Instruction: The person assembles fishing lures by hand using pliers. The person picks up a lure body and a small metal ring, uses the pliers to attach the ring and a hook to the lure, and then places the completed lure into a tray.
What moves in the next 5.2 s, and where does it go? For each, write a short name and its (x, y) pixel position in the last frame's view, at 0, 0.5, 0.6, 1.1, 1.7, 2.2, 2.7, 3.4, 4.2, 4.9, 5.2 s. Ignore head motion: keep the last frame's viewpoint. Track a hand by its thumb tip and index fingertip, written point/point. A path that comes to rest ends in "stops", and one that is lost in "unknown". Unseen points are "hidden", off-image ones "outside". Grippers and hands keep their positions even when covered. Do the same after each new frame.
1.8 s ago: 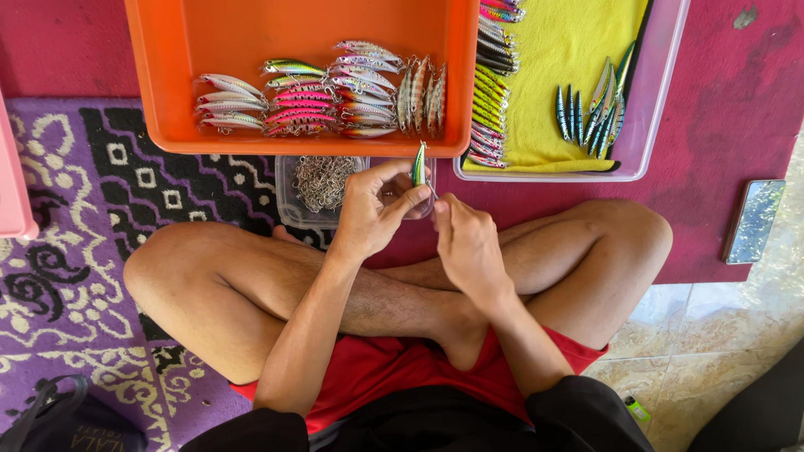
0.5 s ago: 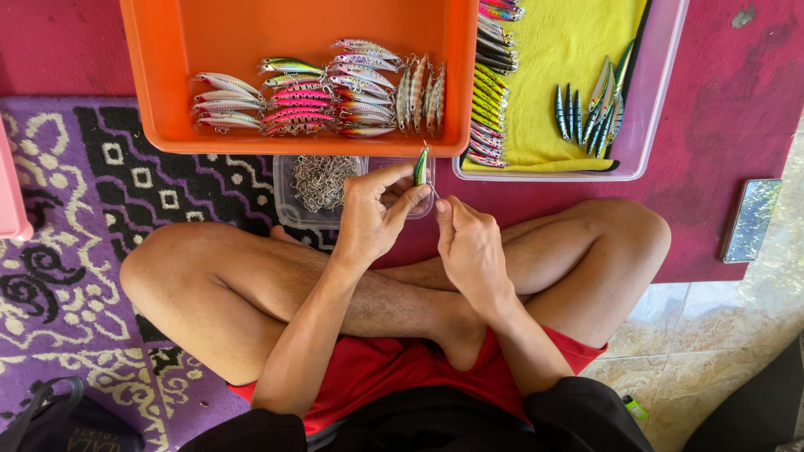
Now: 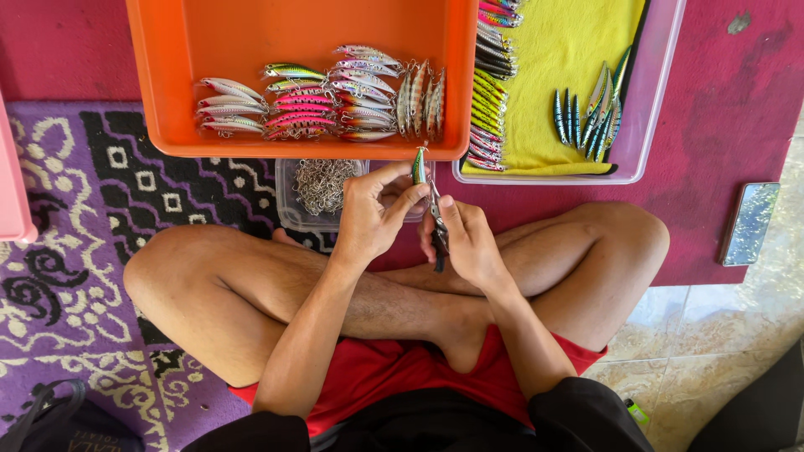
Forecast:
green and yellow fishing lure: (417, 168) (418, 170) (417, 168) (421, 168) (371, 148) (287, 77) (301, 72) (298, 72) (293, 77) stops
black-handled metal pliers: (437, 221) (435, 196) (433, 193) (440, 206) (438, 219) (441, 215) (440, 215) (440, 215) (496, 207) (592, 57) (601, 50)
left hand: (426, 187)/(426, 168) (427, 187)/(429, 169) (425, 187)/(426, 169) (428, 187)/(432, 170) (366, 162)/(369, 146) (281, 90)/(284, 78) (289, 82)/(294, 75) (290, 77)/(299, 74) (376, 146)/(375, 126) (378, 143)/(373, 135) (405, 165)/(409, 146)
right hand: (442, 193)/(422, 235) (438, 202)/(443, 218) (438, 199)/(441, 219) (444, 192)/(435, 245) (430, 223)/(442, 225) (431, 218)/(445, 219) (432, 218)/(442, 216) (431, 219)/(438, 216) (477, 220)/(479, 190) (587, 93)/(617, 54) (580, 84)/(599, 55)

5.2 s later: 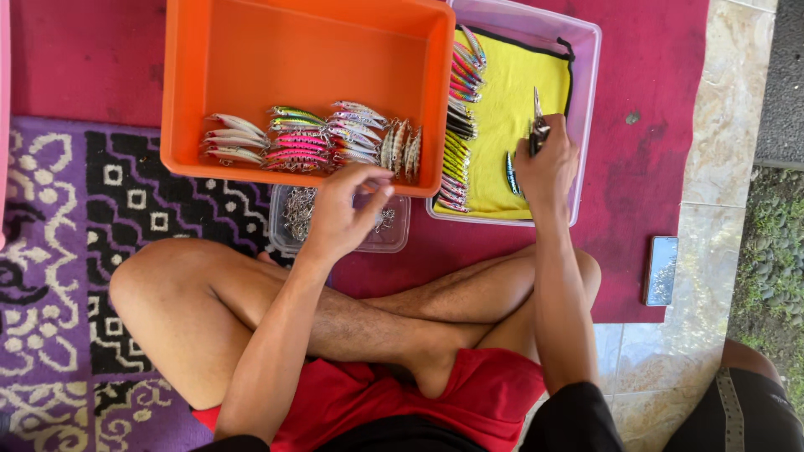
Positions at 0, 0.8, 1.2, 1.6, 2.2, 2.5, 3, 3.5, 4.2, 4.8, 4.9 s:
black-handled metal pliers: (538, 126) (410, 247) (409, 247) (404, 246) (412, 245) (402, 242) (425, 247) (427, 242) (428, 225) (446, 233) (447, 233)
green and teal fishing lure: hidden (338, 156) (345, 161) (349, 162) (372, 186) (373, 187) (375, 196) (383, 195) (387, 197) (388, 205) (388, 204)
small metal ring: hidden hidden hidden hidden hidden hidden (393, 228) (393, 219) (409, 217) (414, 231) (414, 231)
left hand: (392, 192)/(397, 177) (342, 168)/(353, 143) (350, 173)/(362, 150) (355, 177)/(366, 157) (374, 201)/(382, 196) (375, 200)/(381, 194) (392, 217)/(390, 209) (391, 210)/(399, 203) (407, 212)/(412, 198) (415, 234)/(416, 207) (416, 233)/(417, 207)
right hand: (524, 149)/(536, 129) (401, 259)/(415, 245) (402, 259)/(416, 244) (400, 259)/(409, 244) (405, 258)/(414, 244) (396, 253)/(409, 243) (407, 257)/(414, 240) (413, 255)/(421, 239) (410, 223)/(419, 217) (412, 236)/(430, 233) (415, 234)/(431, 231)

